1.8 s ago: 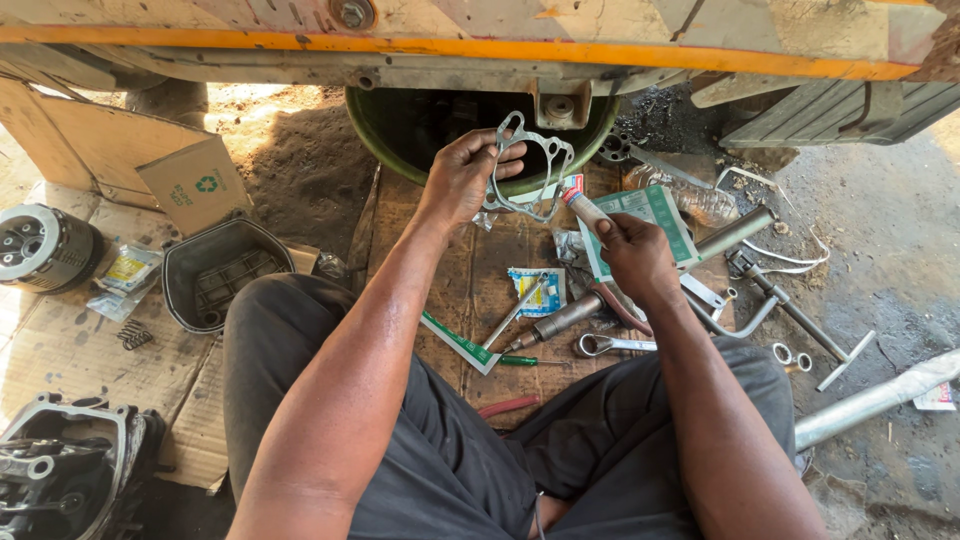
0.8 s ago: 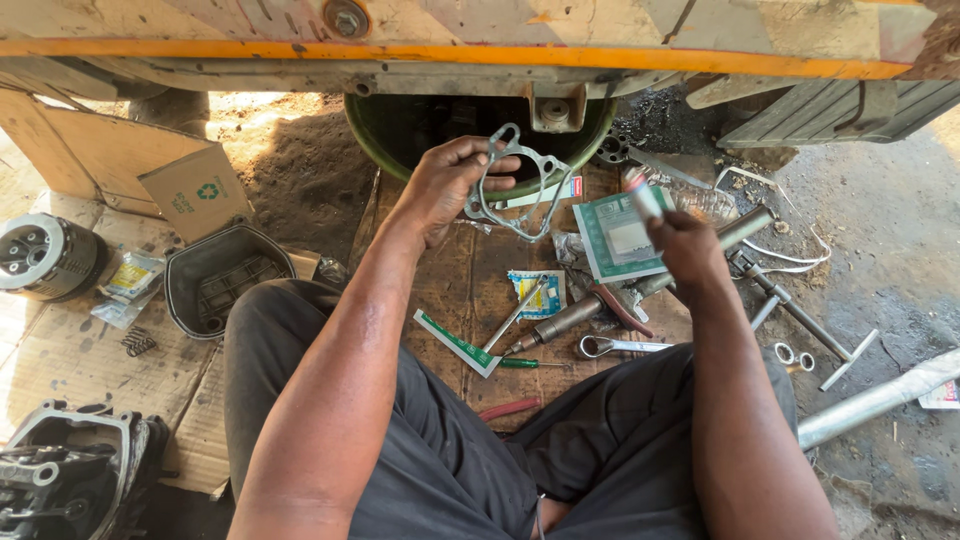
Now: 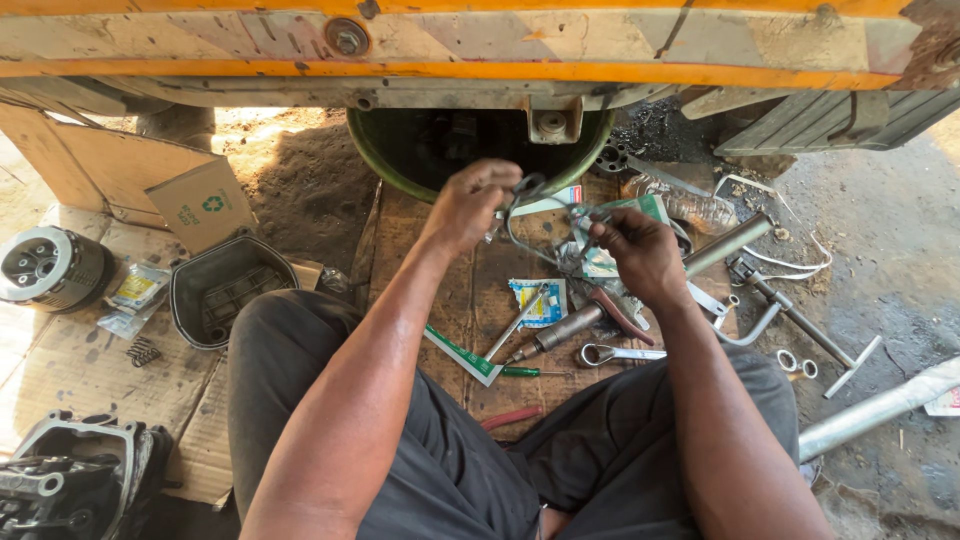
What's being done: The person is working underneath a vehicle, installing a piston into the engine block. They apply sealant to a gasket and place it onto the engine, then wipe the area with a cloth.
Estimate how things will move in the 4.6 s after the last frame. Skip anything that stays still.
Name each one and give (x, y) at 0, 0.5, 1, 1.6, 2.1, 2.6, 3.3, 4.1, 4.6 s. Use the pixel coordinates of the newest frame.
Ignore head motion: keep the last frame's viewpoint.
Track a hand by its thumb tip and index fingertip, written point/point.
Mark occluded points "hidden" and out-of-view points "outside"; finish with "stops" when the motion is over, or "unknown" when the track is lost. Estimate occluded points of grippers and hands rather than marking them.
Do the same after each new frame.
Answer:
grey metal gasket: (543, 228) (553, 252) (556, 248) (564, 236) (564, 246) (569, 241) (572, 234) (567, 246) (567, 246)
left hand: (499, 190)/(517, 170) (536, 238)/(541, 231) (555, 230)/(553, 224) (546, 217)/(543, 211) (561, 247)/(560, 197) (554, 229)/(555, 225) (549, 230)/(549, 227) (545, 243)/(545, 239) (503, 235)/(514, 182)
right hand: (590, 231)/(592, 224) (589, 237)/(586, 225) (604, 213)/(592, 237) (618, 205)/(602, 209) (585, 230)/(587, 235) (616, 205)/(599, 221) (593, 229)/(592, 236) (578, 244)/(582, 235) (599, 227)/(595, 234)

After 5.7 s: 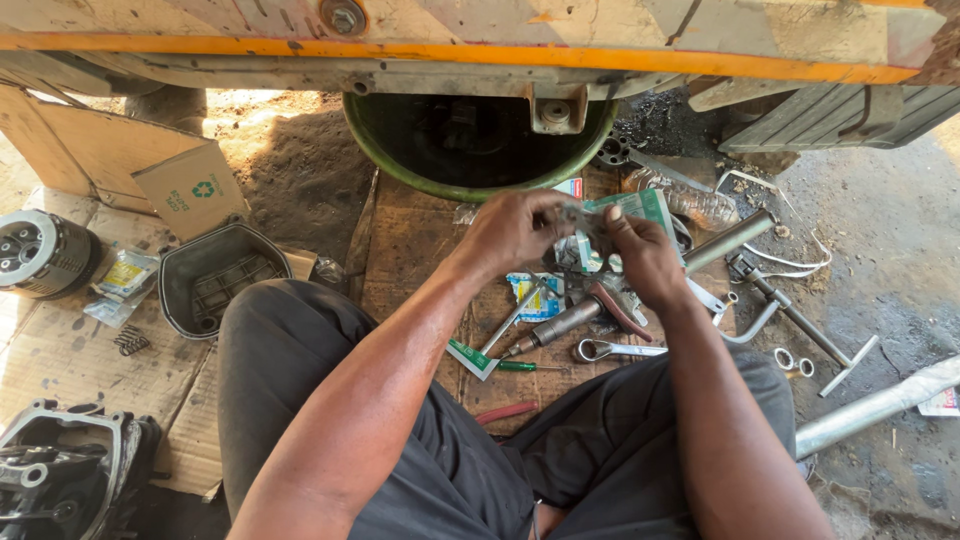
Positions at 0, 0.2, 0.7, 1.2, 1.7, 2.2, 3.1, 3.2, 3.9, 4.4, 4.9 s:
left hand: (567, 239)/(574, 215) (571, 229)/(563, 220) (543, 218)/(533, 219) (568, 229)/(548, 235) (577, 253)/(587, 216) (553, 243)/(550, 229) (551, 238)/(553, 228) (552, 247)/(558, 231) (562, 245)/(560, 245) (556, 214)/(546, 207) (564, 229)/(555, 223)
right hand: (602, 216)/(588, 231) (587, 227)/(590, 225) (606, 222)/(604, 219) (591, 234)/(579, 233) (576, 231)/(584, 248) (587, 237)/(589, 237) (577, 241)/(585, 211) (574, 239)/(580, 222) (582, 233)/(584, 228) (576, 238)/(595, 203) (579, 228)/(600, 195)

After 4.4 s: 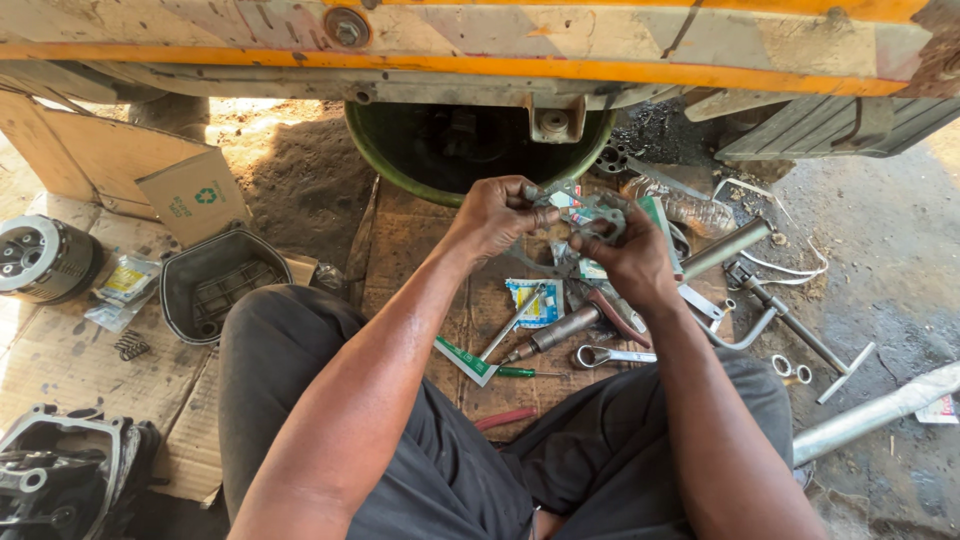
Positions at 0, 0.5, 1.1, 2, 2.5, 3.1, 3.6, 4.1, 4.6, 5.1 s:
grey metal gasket: (582, 220) (582, 225) (579, 221) (592, 208) (601, 196) (600, 195) (601, 193) (604, 236) (602, 240) (563, 69)
left hand: (555, 219)/(546, 211) (563, 233)/(554, 228) (553, 206)/(554, 203) (551, 190)/(542, 166) (546, 186)/(541, 194) (543, 179)/(549, 195) (556, 212)/(553, 199) (559, 220)/(564, 217) (563, 229)/(564, 207) (458, 12)/(474, 17)
right hand: (575, 243)/(594, 208) (578, 233)/(598, 200) (626, 206)/(627, 202) (631, 211)/(631, 204) (652, 204)/(659, 200) (647, 210)/(651, 207) (604, 236)/(646, 190) (635, 225)/(651, 204) (662, 216)/(642, 228) (703, 128)/(681, 86)

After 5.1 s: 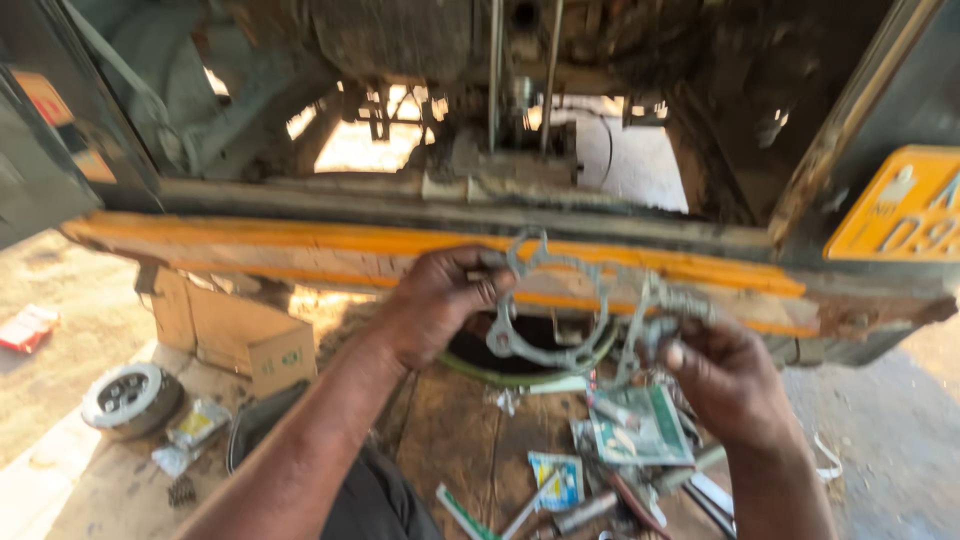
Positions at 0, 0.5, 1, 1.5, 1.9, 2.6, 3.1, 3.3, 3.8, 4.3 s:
grey metal gasket: (573, 309) outside outside outside outside outside outside outside (528, 16) (524, 48)
left hand: (512, 280)/(520, 279) outside outside outside outside outside outside outside outside outside
right hand: (664, 350)/(650, 320) outside outside outside outside outside outside outside outside (558, 7)/(567, 31)

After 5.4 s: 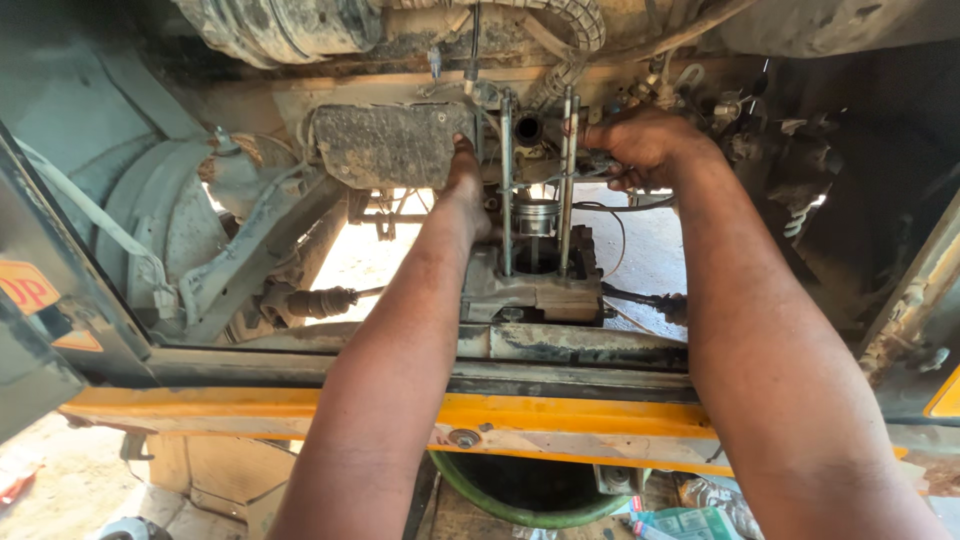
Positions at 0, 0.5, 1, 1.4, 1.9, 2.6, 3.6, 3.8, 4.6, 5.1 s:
grey metal gasket: (540, 183) (546, 204) (544, 251) (547, 261) (543, 262) (550, 265) (547, 266) stops
left hand: (455, 135)/(475, 174) (456, 138)/(477, 176) (459, 134)/(470, 165) (464, 143)/(406, 152) (508, 165)/(426, 150) (498, 174)/(447, 168) (497, 196)/(484, 196) (508, 228)/(510, 196) (508, 246)/(510, 197) (510, 244)/(507, 207)
right hand: (565, 133)/(592, 161) (585, 175)/(583, 159) (591, 208)/(602, 146) (587, 234)/(581, 216) (573, 276)/(578, 246) (590, 214)/(595, 186) (561, 241)/(589, 168) (557, 245)/(586, 171) (589, 228)/(600, 162) (568, 234)/(571, 196)

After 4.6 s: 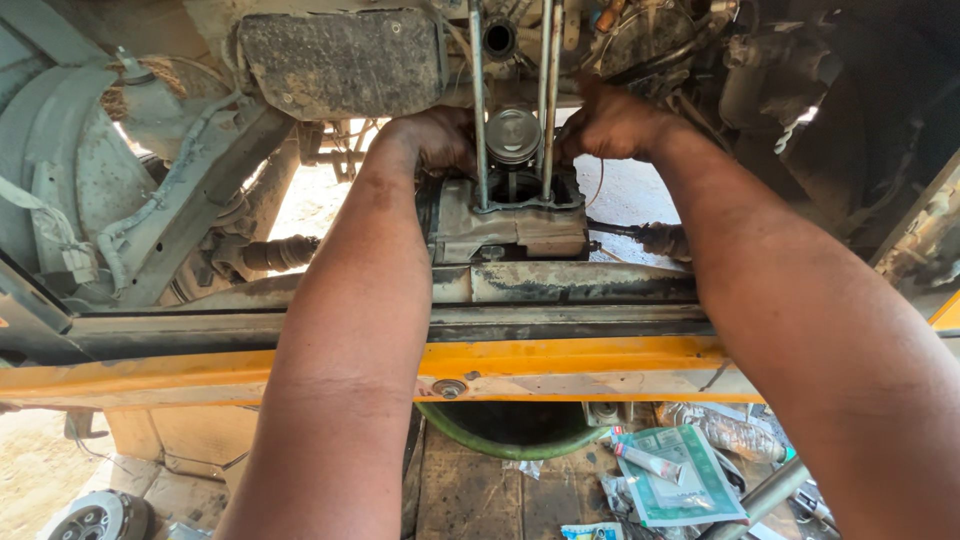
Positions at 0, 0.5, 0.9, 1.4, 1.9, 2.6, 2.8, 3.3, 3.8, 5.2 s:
grey metal gasket: (522, 204) (521, 201) (527, 195) (527, 197) (537, 196) stops
left hand: (482, 181)/(482, 125) (484, 179)/(479, 137) (471, 174)/(465, 153) (486, 206)/(479, 196) (496, 213)/(500, 185) (500, 210)/(499, 188) (500, 208)/(498, 188) (498, 208)/(495, 185) (496, 205)/(490, 183) (496, 207)/(489, 192)
right hand: (571, 156)/(582, 78) (548, 165)/(550, 121) (562, 185)/(550, 130) (564, 191)/(546, 110) (564, 169)/(570, 172) (588, 132)/(575, 134) (572, 172)/(567, 176) (561, 141)/(559, 155) (576, 137)/(573, 150) (584, 171)/(582, 154)

